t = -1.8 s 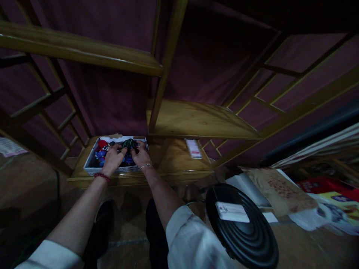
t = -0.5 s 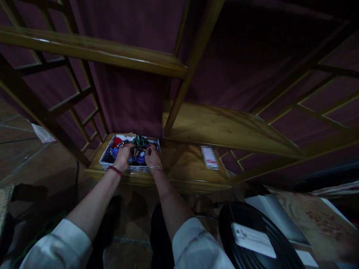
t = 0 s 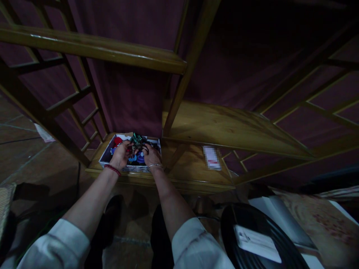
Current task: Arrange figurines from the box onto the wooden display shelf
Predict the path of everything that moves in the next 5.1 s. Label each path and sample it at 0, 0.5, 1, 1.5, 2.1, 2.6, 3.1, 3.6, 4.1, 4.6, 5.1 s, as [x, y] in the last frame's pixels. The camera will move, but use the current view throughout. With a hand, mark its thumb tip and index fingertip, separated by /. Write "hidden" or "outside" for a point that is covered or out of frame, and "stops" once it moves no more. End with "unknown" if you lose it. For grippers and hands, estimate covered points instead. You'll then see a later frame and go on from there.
green metallic action figure: [137, 144] [130, 145] [117, 163] [122, 196] [194, 245] hidden hidden hidden hidden hidden hidden
left hand: [131, 143]/[133, 143] [124, 149]/[124, 148] [106, 174]/[108, 169] [112, 222]/[112, 209] unknown
right hand: [144, 150]/[144, 144] [144, 150]/[143, 144] [133, 157]/[129, 165] [134, 183]/[137, 190] [202, 216]/[197, 191] [349, 219]/[305, 191] unknown

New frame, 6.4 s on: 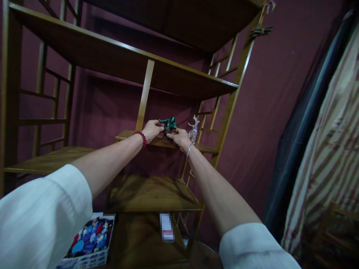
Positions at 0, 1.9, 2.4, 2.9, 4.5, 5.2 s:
left hand: [165, 129]/[166, 126] [161, 133]/[157, 128] unknown
right hand: [167, 135]/[168, 132] [166, 138]/[168, 136] [167, 139]/[168, 136] [167, 139]/[168, 136] [189, 132]/[191, 134] [187, 132]/[188, 133]

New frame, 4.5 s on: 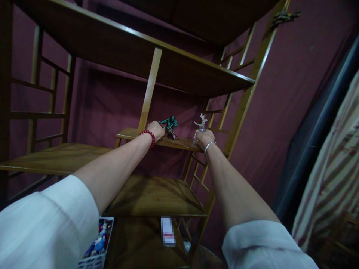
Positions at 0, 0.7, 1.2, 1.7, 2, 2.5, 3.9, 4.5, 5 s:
left hand: [167, 134]/[162, 132] [166, 133]/[161, 132] [163, 133]/[161, 132] [165, 133]/[159, 131] [163, 133]/[159, 131] [164, 149]/[164, 140] outside outside outside/[73, 258]
right hand: [196, 132]/[198, 134] [194, 132]/[195, 133] [198, 129]/[204, 129] [207, 129]/[208, 123] [210, 132]/[211, 125] [207, 143]/[206, 133] unknown

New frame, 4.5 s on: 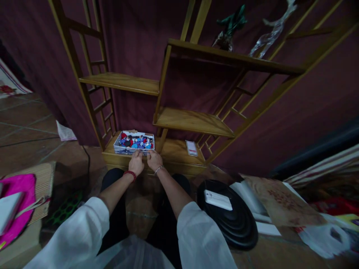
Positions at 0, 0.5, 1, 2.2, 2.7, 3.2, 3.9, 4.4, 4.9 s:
left hand: [141, 160]/[144, 152] [138, 160]/[140, 147] [141, 160]/[140, 148] [142, 151]/[141, 147] [140, 144]/[140, 142] [140, 145]/[142, 139] [142, 139]/[142, 136] [143, 141]/[143, 139] [139, 142]/[141, 140]

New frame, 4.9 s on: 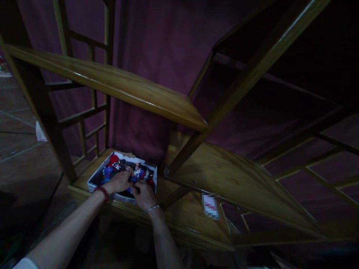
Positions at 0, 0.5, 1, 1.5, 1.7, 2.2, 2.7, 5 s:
blue-purple toy figure: hidden hidden hidden [126, 181] [126, 181] [128, 183] [133, 178] [132, 182]
left hand: [130, 182]/[134, 176] [130, 178]/[128, 176] [135, 178]/[136, 182] [121, 172]/[120, 170] [115, 174]/[115, 167] [125, 179]/[124, 172] [128, 177]/[136, 169] [127, 183]/[132, 182]
right hand: [133, 188]/[130, 190] [132, 184]/[128, 182] [137, 184]/[136, 181] [134, 185]/[135, 178] [133, 186]/[133, 181] [130, 189]/[129, 185] [132, 184]/[131, 182] [136, 176]/[131, 181]

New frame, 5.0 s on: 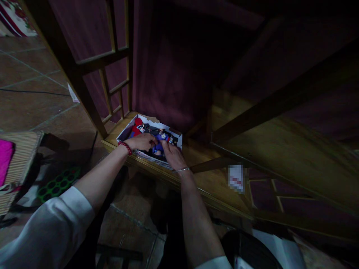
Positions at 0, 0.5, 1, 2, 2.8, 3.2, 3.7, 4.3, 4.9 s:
blue-purple toy figure: [158, 146] [163, 146] [156, 142] [159, 137] [155, 137] [155, 136] [156, 139] [154, 143] [153, 142]
left hand: [153, 146]/[158, 147] [159, 155]/[160, 147] [146, 145]/[145, 140] [154, 140]/[157, 130] [148, 142]/[154, 139] [149, 139]/[154, 132] [151, 140]/[161, 132] [150, 140]/[155, 137] [149, 142]/[151, 139]
right hand: [163, 141]/[158, 145] [168, 142]/[166, 147] [165, 146]/[168, 140] [155, 150]/[149, 145] [157, 147]/[157, 132] [155, 146]/[159, 129] [152, 146]/[154, 133] [162, 149]/[161, 143] [162, 148]/[159, 142]

